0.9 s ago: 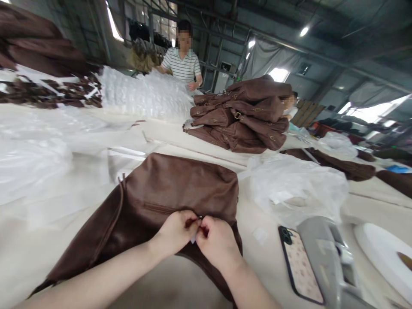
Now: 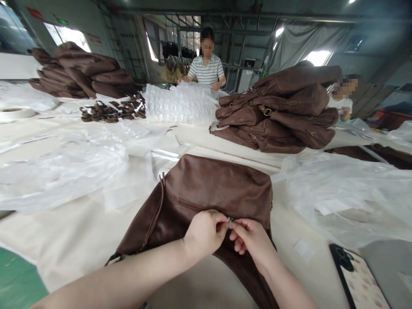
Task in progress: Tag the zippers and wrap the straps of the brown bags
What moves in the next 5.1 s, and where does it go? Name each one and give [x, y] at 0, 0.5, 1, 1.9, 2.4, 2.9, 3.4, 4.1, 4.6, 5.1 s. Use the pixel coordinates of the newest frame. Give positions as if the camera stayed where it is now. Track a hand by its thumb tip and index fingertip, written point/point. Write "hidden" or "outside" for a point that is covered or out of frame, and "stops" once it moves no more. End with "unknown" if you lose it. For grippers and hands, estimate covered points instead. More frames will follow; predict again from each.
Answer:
brown leather shoulder bag: [205, 204] [204, 202] [202, 201] [195, 201] [203, 198] [195, 201] [199, 201] stops
piece of clear tape: hidden hidden hidden outside outside outside [224, 223] [225, 223] [226, 220] hidden
left hand: [224, 225]/[229, 231] [226, 223]/[233, 226] [224, 240]/[230, 228] [224, 228]/[221, 232] [221, 225]/[220, 229] [220, 221]/[223, 227] [214, 223]/[222, 214] [219, 226]/[224, 229] [224, 223]/[215, 234] [221, 230]/[229, 231]
right hand: [229, 224]/[229, 230] [229, 222]/[226, 231] [230, 220]/[229, 233] outside outside outside [223, 221]/[224, 228] [220, 225]/[223, 236] [231, 221]/[232, 231] [229, 221]/[228, 230]

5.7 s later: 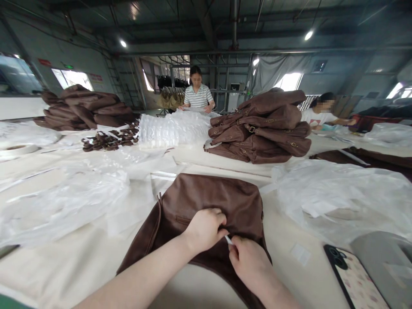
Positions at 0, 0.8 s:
right hand: [234, 247]/[232, 254] [238, 234]/[240, 237]

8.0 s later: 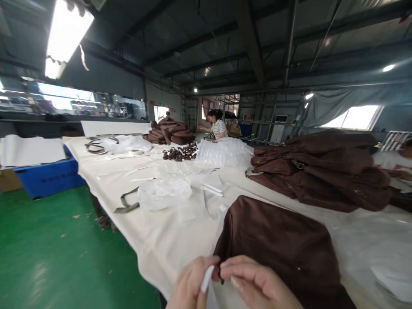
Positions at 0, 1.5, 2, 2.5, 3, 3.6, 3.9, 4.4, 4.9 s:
brown leather shoulder bag: [280, 249] [316, 270] [308, 268] [307, 260] [313, 261] [318, 269] stops
long translucent plastic sleeve: [209, 285] [195, 304] [204, 308] [212, 291] outside outside outside stops
left hand: [209, 275]/[218, 257] [220, 262]/[213, 277] outside [215, 284]/[208, 300] [228, 281]/[211, 303] [228, 293]/outside [224, 295]/outside [225, 293]/[206, 305] [229, 286]/[218, 299]
right hand: [234, 266]/[223, 265] [251, 267]/[245, 261] [240, 259]/[239, 256] [227, 272]/[220, 270] [235, 266]/[223, 282] [242, 278]/[229, 273] [241, 283]/[229, 288] [239, 281]/[233, 291] [252, 282]/[239, 269]

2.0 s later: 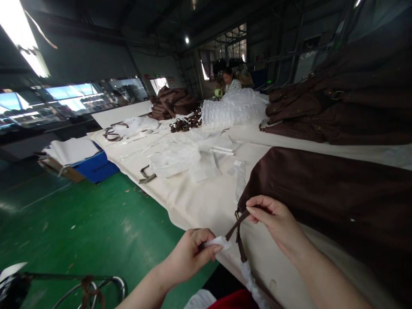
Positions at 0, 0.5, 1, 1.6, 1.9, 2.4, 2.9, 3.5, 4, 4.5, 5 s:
brown leather shoulder bag: [335, 210] [334, 202] [343, 202] [349, 209] [349, 210] [352, 211] [348, 209] [350, 210] [347, 209] [340, 205] [334, 203]
long translucent plastic sleeve: [216, 246] [224, 234] [217, 251] [220, 254] [217, 258] [214, 258] [218, 255] [209, 262] [216, 260] [212, 256] [215, 238]
left hand: [221, 248]/[214, 256] [225, 229]/[221, 240] [237, 226]/[223, 243] [236, 236]/[215, 250] [232, 238]/[211, 249] [234, 236]/[216, 245] [240, 230]/[229, 239] [240, 223]/[234, 236] [245, 220]/[244, 228] [237, 210]/[236, 217] [236, 204]/[236, 211]
right hand: [247, 207]/[247, 205] [236, 219]/[231, 218] [243, 214]/[234, 227] [253, 223]/[240, 219] [253, 226]/[240, 231] [250, 225]/[245, 233] [265, 224]/[251, 215] [251, 218]/[247, 223] [258, 223]/[249, 218] [253, 216]/[253, 225] [247, 203]/[243, 206]

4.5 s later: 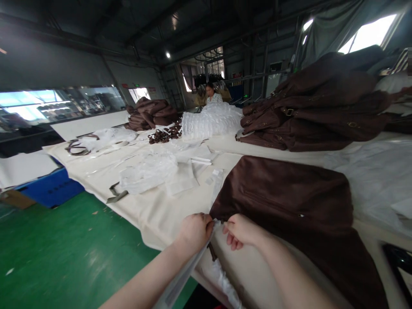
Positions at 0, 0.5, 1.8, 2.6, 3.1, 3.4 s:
brown leather shoulder bag: [293, 204] [289, 203] [283, 198] [281, 199] [272, 207] [260, 209]
long translucent plastic sleeve: [183, 275] [188, 254] [197, 261] [206, 258] [201, 265] [185, 276]
left hand: [211, 221]/[210, 227] [209, 214]/[210, 222] [207, 217]/[211, 218] [208, 226]/[213, 221] [205, 242]/[208, 248] [184, 262]/[187, 265]
right hand: [226, 224]/[225, 234] [220, 212]/[217, 215] [211, 213]/[214, 219] [211, 214]/[215, 222] [205, 228]/[214, 239] [232, 255]/[222, 240]

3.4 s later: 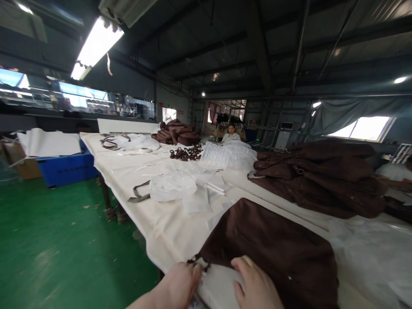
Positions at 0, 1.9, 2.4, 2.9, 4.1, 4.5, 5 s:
brown leather shoulder bag: [274, 249] hidden hidden [288, 265] [280, 256] [274, 250] [267, 242]
long translucent plastic sleeve: [196, 296] hidden hidden outside outside outside [190, 292]
piece of clear tape: hidden outside outside [255, 263] [206, 275] hidden hidden

